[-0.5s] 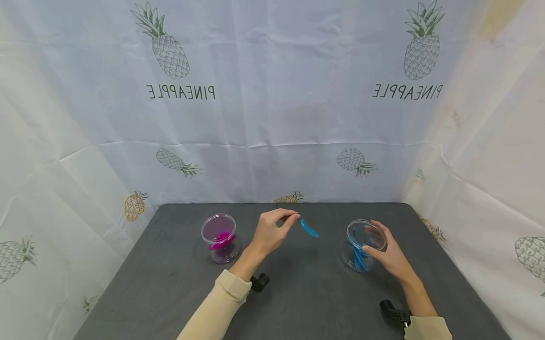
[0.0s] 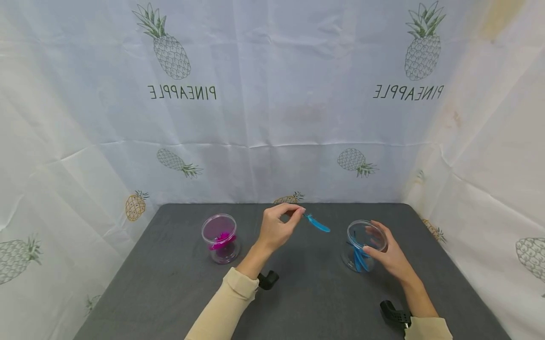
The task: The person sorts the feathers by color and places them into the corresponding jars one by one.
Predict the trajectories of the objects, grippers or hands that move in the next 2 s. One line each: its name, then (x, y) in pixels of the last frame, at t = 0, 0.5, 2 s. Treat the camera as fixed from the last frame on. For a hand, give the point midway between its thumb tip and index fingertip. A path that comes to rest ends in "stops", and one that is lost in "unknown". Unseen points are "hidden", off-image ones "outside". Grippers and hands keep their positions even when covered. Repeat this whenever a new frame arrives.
blue feather: (318, 224) (332, 220) (358, 235)
left hand: (304, 213) (315, 208) (346, 221)

